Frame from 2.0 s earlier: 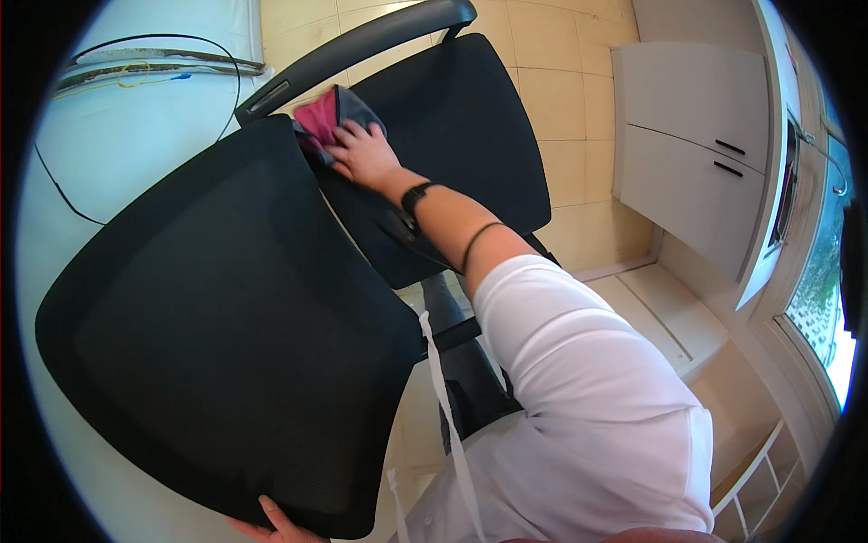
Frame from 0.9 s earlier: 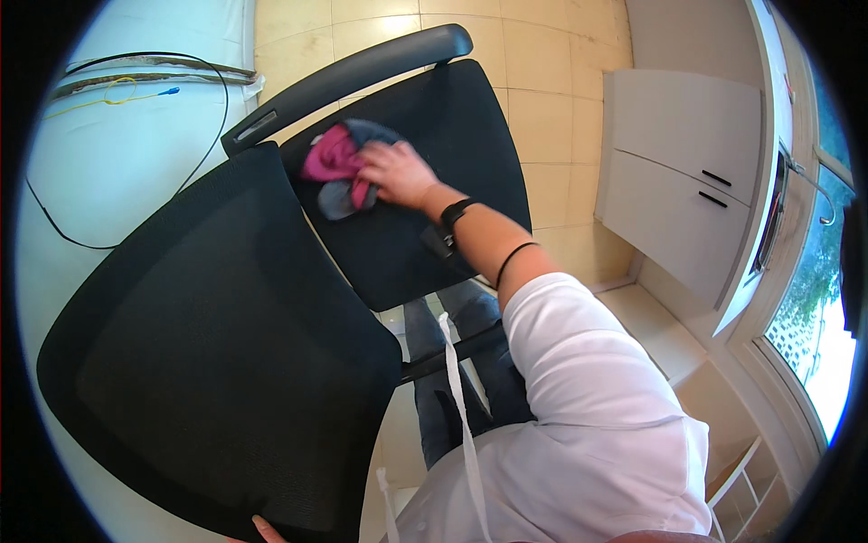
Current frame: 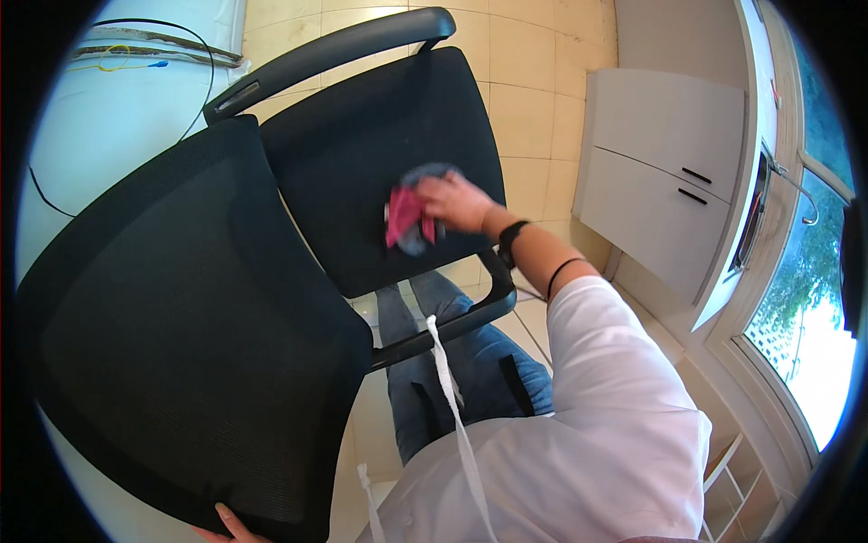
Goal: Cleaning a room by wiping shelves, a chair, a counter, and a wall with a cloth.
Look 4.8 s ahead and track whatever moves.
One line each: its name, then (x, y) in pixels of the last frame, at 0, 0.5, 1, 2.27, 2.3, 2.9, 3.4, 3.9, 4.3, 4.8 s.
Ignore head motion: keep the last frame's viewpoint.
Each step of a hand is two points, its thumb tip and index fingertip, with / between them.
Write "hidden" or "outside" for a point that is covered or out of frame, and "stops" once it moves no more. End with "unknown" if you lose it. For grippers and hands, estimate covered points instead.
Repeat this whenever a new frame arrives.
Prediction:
pink and grey cleaning cloth: (415, 210) (432, 154) (426, 117) (384, 170) (375, 190) (487, 191) (382, 346) (471, 295) (491, 273) (480, 283)
left hand: (220, 500)/(190, 492) (216, 501)/(184, 490) (216, 498)/(188, 489) (212, 498)/(184, 486) (212, 499)/(183, 486) (202, 491)/(171, 481) (207, 488)/(165, 471) (204, 485)/(162, 469) (197, 476)/(155, 466) (191, 461)/(146, 454)
right hand: (441, 220)/(427, 210) (442, 194)/(435, 172) (437, 149)/(441, 127) (382, 210)/(383, 184) (377, 227)/(375, 202) (484, 210)/(487, 192) (399, 367)/(381, 357) (489, 307)/(478, 284) (500, 268)/(505, 258) (490, 282)/(494, 271)

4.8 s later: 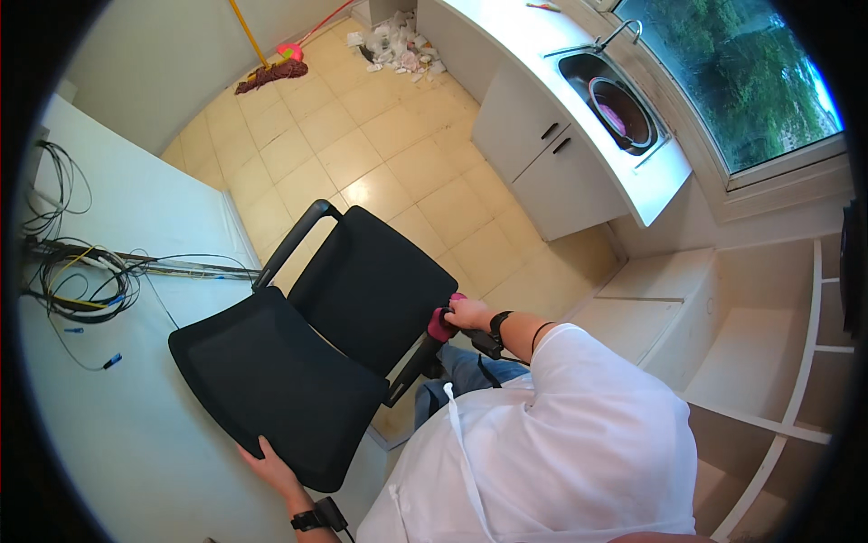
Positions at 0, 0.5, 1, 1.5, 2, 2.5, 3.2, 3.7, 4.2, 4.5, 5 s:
pink and grey cleaning cloth: (445, 320) (515, 298) (533, 270) (560, 204) (530, 99) (516, 48) (524, 50) (504, 56) (543, 76) (510, 68) (546, 73)
left hand: (258, 439)/(231, 439) outside unknown
right hand: (446, 314)/(454, 309) (516, 300)/(517, 296) (552, 262)/(548, 260) (584, 189)/(581, 189) (554, 83)/(553, 81) (527, 32)/(537, 25) (504, 26)/(517, 18) (485, 35)/(492, 23) (519, 41)/(536, 35) (485, 37)/(500, 28) (522, 37)/(540, 32)

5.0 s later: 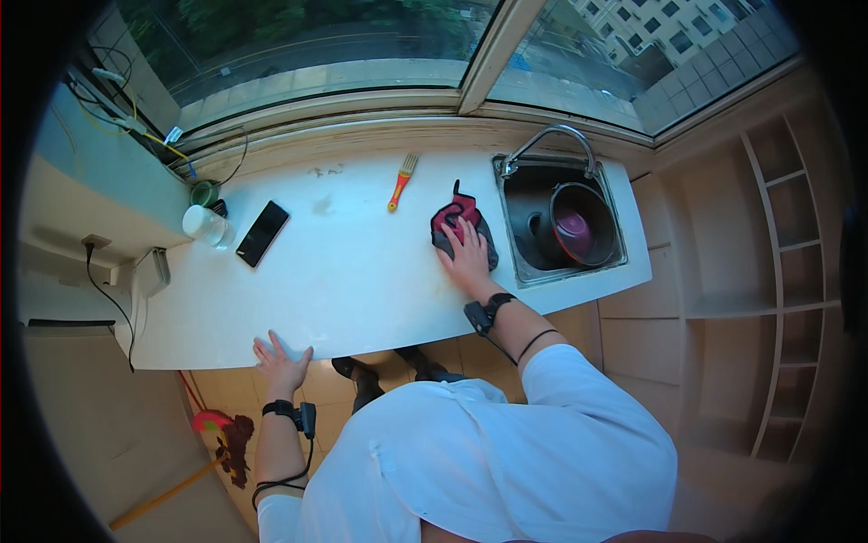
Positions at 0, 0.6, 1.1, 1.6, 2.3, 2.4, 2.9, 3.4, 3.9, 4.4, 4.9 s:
pink and grey cleaning cloth: (462, 229) (444, 275) (441, 245) (444, 240) (293, 319) (274, 320) (244, 296) (253, 273) (253, 273) (265, 286) (230, 286)
right hand: (439, 254)/(445, 225) (435, 309)/(428, 282) (429, 278)/(423, 248) (427, 275)/(421, 247) (302, 366)/(275, 353) (279, 365)/(254, 352) (234, 344)/(212, 329) (205, 380)/(186, 372) (177, 401)/(177, 394) (205, 335)/(198, 322) (196, 342)/(195, 320)

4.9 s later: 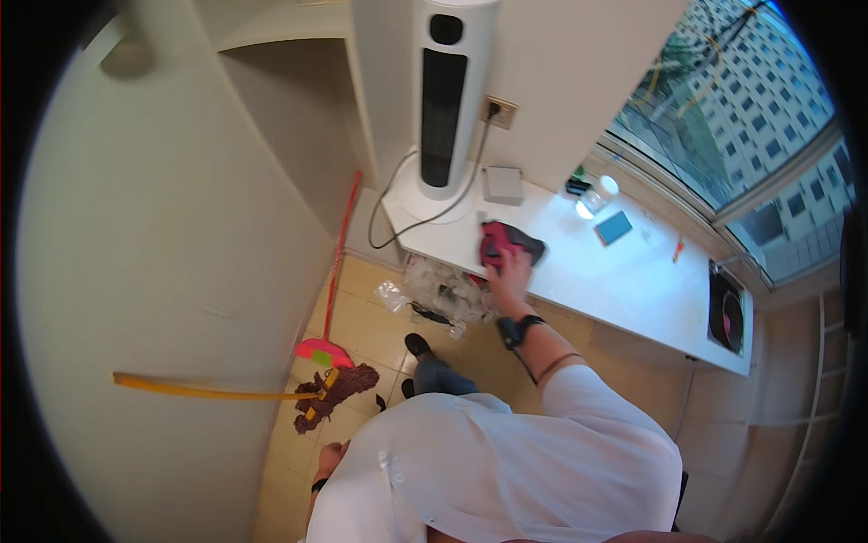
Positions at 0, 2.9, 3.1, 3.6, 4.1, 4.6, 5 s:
pink and grey cleaning cloth: (507, 246) (273, 493) (270, 487) (277, 486) (286, 479) (265, 465) (257, 468)
mop with yellow handle: (247, 395) (265, 347) (264, 321) (301, 262) (333, 259) (328, 273) (304, 252)
left hand: (348, 443)/(344, 454) (257, 511)/(258, 496) (254, 505)/(254, 489) (266, 502)/(262, 488) (280, 492)/(274, 482) (241, 475)/(242, 463) (237, 476)/(237, 464)
right hand: (488, 268)/(504, 249) (223, 338)/(242, 343) (225, 284)/(245, 296) (292, 181)/(304, 197) (354, 175)/(360, 186) (361, 198)/(375, 193) (368, 209)/(384, 205)

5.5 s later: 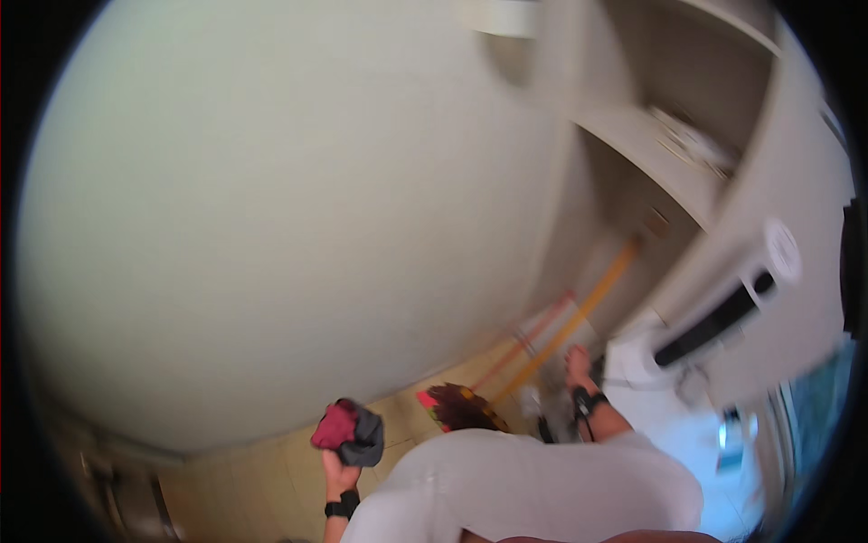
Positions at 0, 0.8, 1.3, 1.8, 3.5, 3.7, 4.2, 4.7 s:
pink and grey cleaning cloth: (349, 432) (306, 394) (299, 370) (320, 373) (268, 254) (223, 227) (198, 231) (198, 235)
left hand: (335, 433)/(341, 417) (266, 380)/(283, 358) (261, 383)/(290, 371) (282, 389)/(288, 374) (280, 272)/(256, 252) (240, 247)/(204, 225) (202, 239)/(172, 227) (200, 236)/(172, 213)
right hand: (573, 344)/(570, 345) (325, 363)/(320, 360) (306, 330)/(308, 329) (331, 314)/(327, 303) (288, 269)/(277, 248) (247, 245)/(231, 222) (227, 201)/(215, 162) (210, 238)/(193, 204)

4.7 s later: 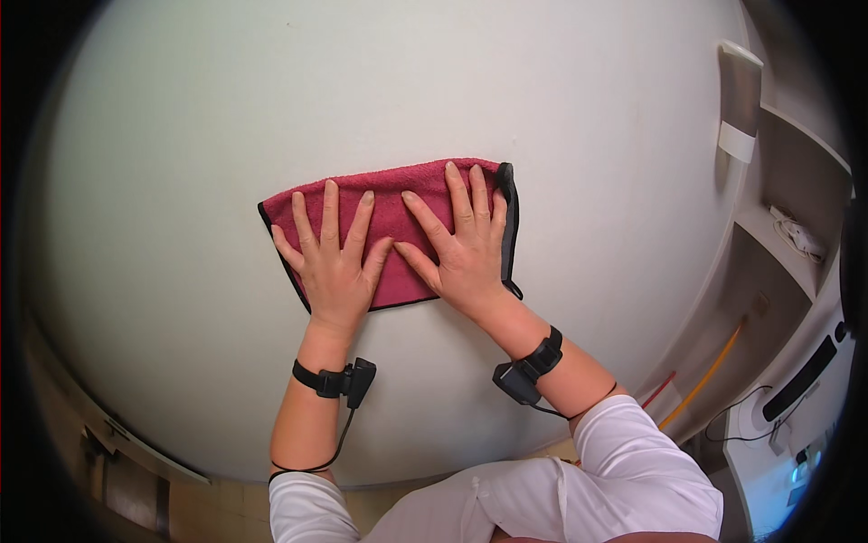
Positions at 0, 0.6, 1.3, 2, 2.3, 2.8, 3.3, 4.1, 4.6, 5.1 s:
pink and grey cleaning cloth: (392, 233) (404, 270) (384, 288) (378, 294) (382, 311) hidden hidden hidden hidden hidden
mop with yellow handle: (678, 409) (678, 409) (678, 409) (678, 409) (678, 409) (678, 409) (678, 409) (678, 409) (687, 376) (704, 381)
pink broom with red handle: (651, 398) (651, 398) (651, 398) (651, 398) (651, 398) (651, 398) (651, 398) (616, 436) (642, 443) (657, 452)
left hand: (383, 237)/(366, 194) (404, 283)/(382, 243) (368, 297)/(344, 265) (370, 301)/(340, 263) (368, 305)/(330, 265) unknown
right hand: (404, 243)/(409, 193) (421, 278)/(419, 241) (390, 304)/(387, 278) (380, 314)/(378, 288) (449, 364)/(446, 348) (584, 485)/(582, 487) (584, 458)/(582, 459) (594, 440)/(590, 449) (621, 444)/(621, 450) (639, 451)/(643, 458)

